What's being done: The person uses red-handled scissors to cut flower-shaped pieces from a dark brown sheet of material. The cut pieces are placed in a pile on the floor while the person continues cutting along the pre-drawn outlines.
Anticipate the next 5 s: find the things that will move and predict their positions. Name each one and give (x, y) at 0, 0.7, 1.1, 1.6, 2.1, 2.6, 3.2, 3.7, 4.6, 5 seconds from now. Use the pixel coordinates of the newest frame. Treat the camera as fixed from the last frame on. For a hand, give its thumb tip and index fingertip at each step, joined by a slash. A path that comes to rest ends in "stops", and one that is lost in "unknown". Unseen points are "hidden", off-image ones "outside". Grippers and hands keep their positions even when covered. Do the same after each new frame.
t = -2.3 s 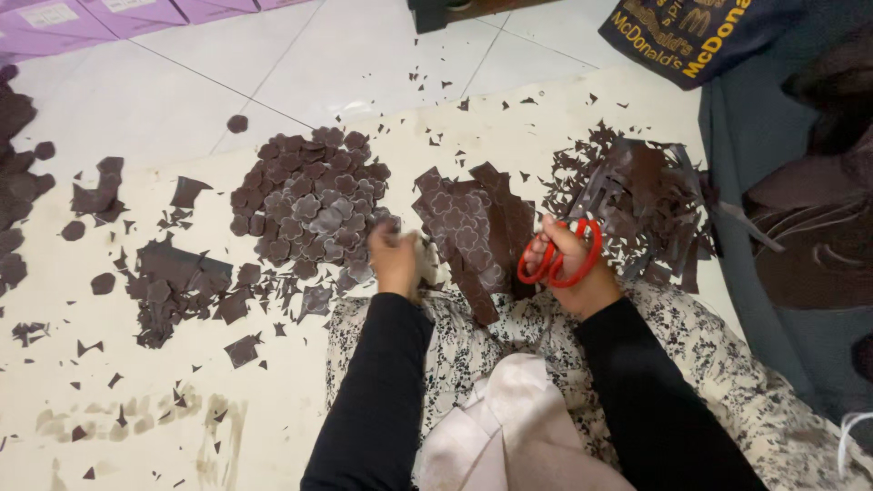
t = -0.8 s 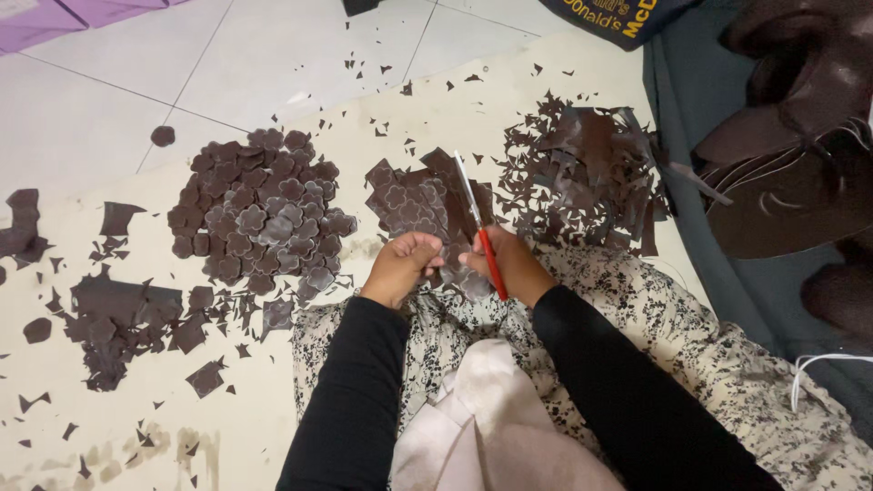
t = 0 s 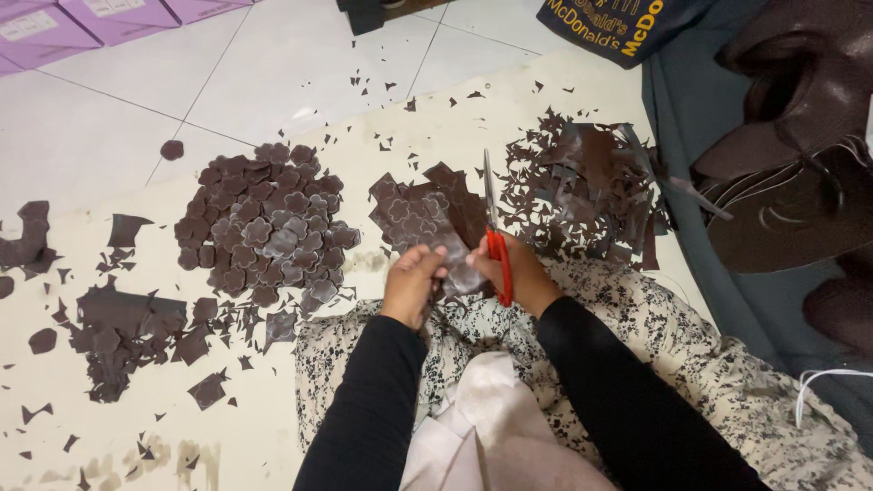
red-handled scissors: (496, 241) (496, 245) (488, 205) (491, 280) (498, 272) (482, 267) (480, 276) (481, 280) stops
dark brown piece with flower outlines: (457, 266) (434, 241) (393, 106) (432, 170) (439, 172) (418, 181) (409, 185) (409, 183) (423, 175) (440, 182)
left hand: (450, 238)/(448, 245) (435, 231)/(439, 231) (413, 138)/(402, 115) (433, 194)/(405, 155) (437, 209)/(394, 143) (423, 215)/(362, 141) (419, 219)/(355, 156) (417, 222)/(359, 160) (408, 213)/(422, 213) (417, 214)/(427, 224)
right hand: (458, 253)/(473, 255) (458, 257)/(472, 252) (441, 227)/(451, 225) (454, 314)/(460, 287) (463, 302)/(474, 291) (474, 298)/(462, 286) (471, 310)/(469, 297) (477, 299)/(479, 312) (465, 297)/(478, 305) (470, 303)/(482, 305)

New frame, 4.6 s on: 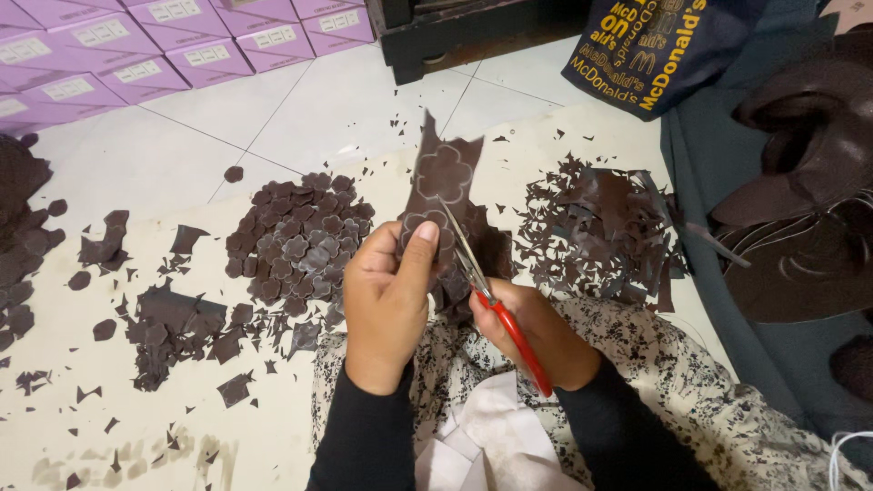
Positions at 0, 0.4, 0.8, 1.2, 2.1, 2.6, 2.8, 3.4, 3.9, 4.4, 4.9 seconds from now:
dark brown piece with flower outlines: (439, 198) (451, 204) (451, 209) (457, 208) (444, 210) (439, 214) (441, 215) (442, 208) (449, 222) (439, 231) (435, 221)
left hand: (427, 232)/(439, 234) (433, 233)/(443, 243) (432, 238)/(439, 251) (440, 237)/(447, 244) (447, 243)/(446, 240) (432, 244)/(431, 244) (420, 242)/(422, 242) (439, 241)/(448, 237) (440, 251)/(450, 243) (411, 240)/(418, 243) (425, 234)/(434, 225)
right hand: (473, 313)/(487, 326) (478, 320)/(491, 325) (476, 318)/(496, 325) (480, 318)/(488, 324) (489, 297)/(482, 317) (479, 305)/(486, 319) (474, 313)/(484, 324) (474, 305)/(482, 320) (476, 307)/(480, 321) (473, 313)/(482, 328) (472, 304)/(469, 327)

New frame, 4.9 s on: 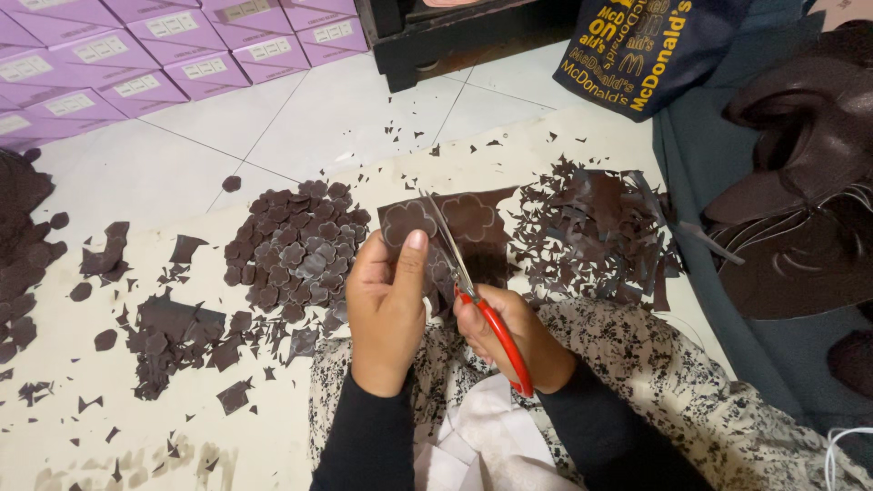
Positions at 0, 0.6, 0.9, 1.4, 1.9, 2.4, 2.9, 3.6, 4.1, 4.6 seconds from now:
dark brown piece with flower outlines: (426, 225) (421, 233) (416, 235) (418, 239) (420, 241) (414, 244) (425, 245) (432, 236) (421, 234) (422, 234)
left hand: (416, 238)/(425, 229) (423, 245)/(434, 242) (418, 248)/(428, 239) (426, 250)/(434, 247) (428, 254)/(435, 253) (418, 258)/(428, 257) (426, 254)/(442, 256) (432, 245)/(450, 242) (418, 243)/(431, 240) (418, 247)/(424, 242)
right hand: (465, 306)/(464, 330) (470, 308)/(467, 326) (468, 310)/(476, 327) (475, 315)/(472, 326) (474, 326)/(462, 324) (469, 325)/(471, 332) (481, 322)/(475, 328) (474, 302)/(475, 322) (468, 308)/(471, 326) (473, 302)/(479, 327)

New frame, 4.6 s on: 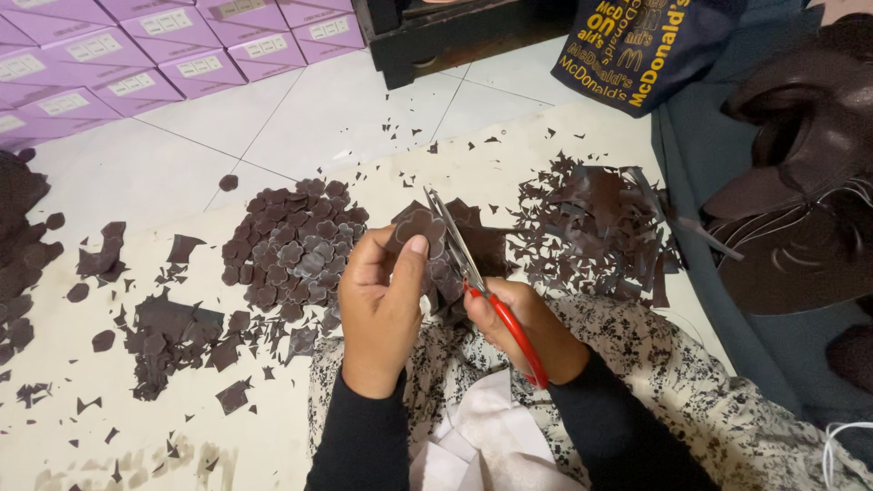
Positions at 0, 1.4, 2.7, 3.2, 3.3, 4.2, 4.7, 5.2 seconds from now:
dark brown piece with flower outlines: (420, 232) (414, 234) (406, 235) (403, 235) (403, 235) (416, 244) (432, 237) (425, 232)
left hand: (415, 245)/(422, 240) (420, 243)/(419, 231) (417, 248)/(424, 250) (417, 253)/(424, 249) (415, 254)/(423, 248) (424, 253)/(438, 247) (436, 242)/(455, 252) (431, 243)/(448, 235)
right hand: (471, 300)/(478, 325) (472, 310)/(472, 319) (464, 326)/(472, 329) (463, 316)/(477, 328) (464, 317)/(476, 330) (470, 316)/(470, 327) (465, 302)/(466, 316) (459, 302)/(467, 323)

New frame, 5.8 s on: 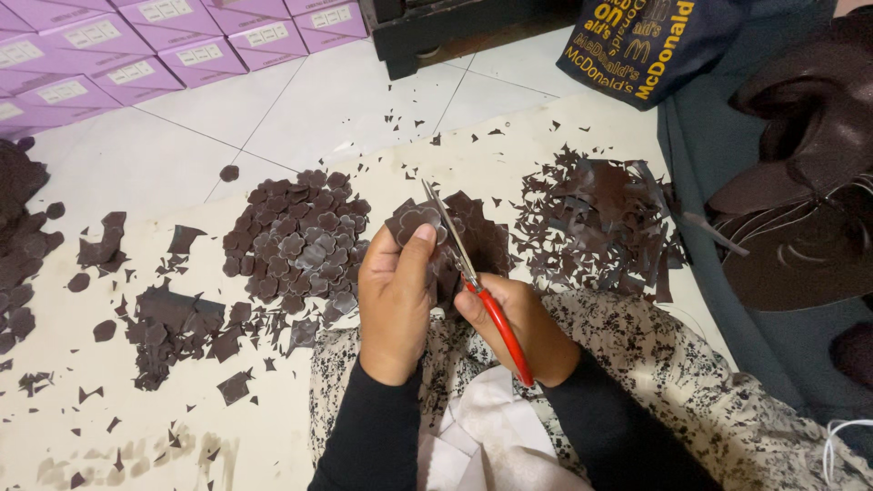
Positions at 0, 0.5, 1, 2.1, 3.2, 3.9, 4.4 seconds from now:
left hand: (423, 230)/(438, 225) (434, 233)/(447, 227) (414, 231)/(421, 230) (417, 234)/(423, 236) (422, 230)/(431, 228) (424, 235)/(430, 232) (417, 236)/(425, 236)

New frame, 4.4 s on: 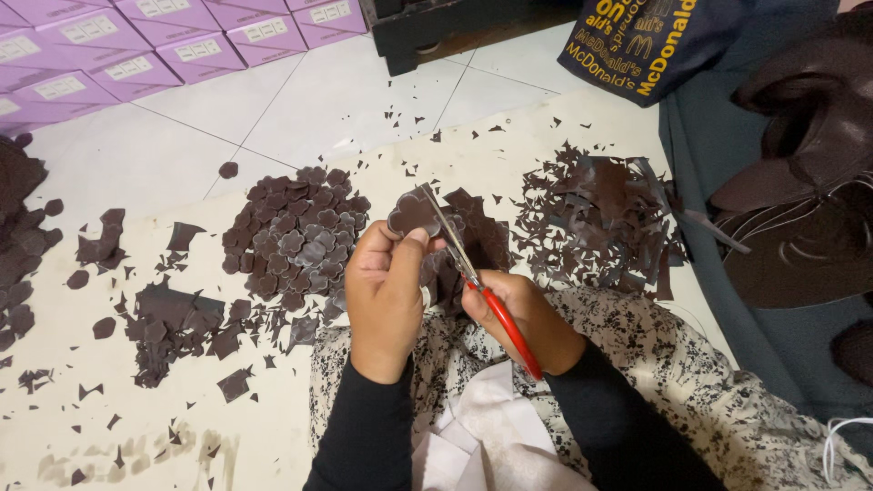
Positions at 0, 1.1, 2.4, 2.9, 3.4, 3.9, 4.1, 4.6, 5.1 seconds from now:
dark brown piece with flower outlines: (415, 214) (416, 223) (422, 226) (428, 227) (418, 226) (418, 238) (420, 233) (412, 227) (414, 228)
left hand: (417, 233)/(425, 234) (417, 239)/(427, 239) (424, 236)/(439, 237) (436, 237)/(452, 235) (419, 234)/(426, 238) (424, 244)/(432, 245) (424, 241)/(430, 240) (415, 230)/(423, 228) (417, 228)/(424, 229)
right hand: (465, 295)/(479, 315) (465, 301)/(472, 315) (470, 313)/(467, 316) (466, 295)/(468, 311) stops

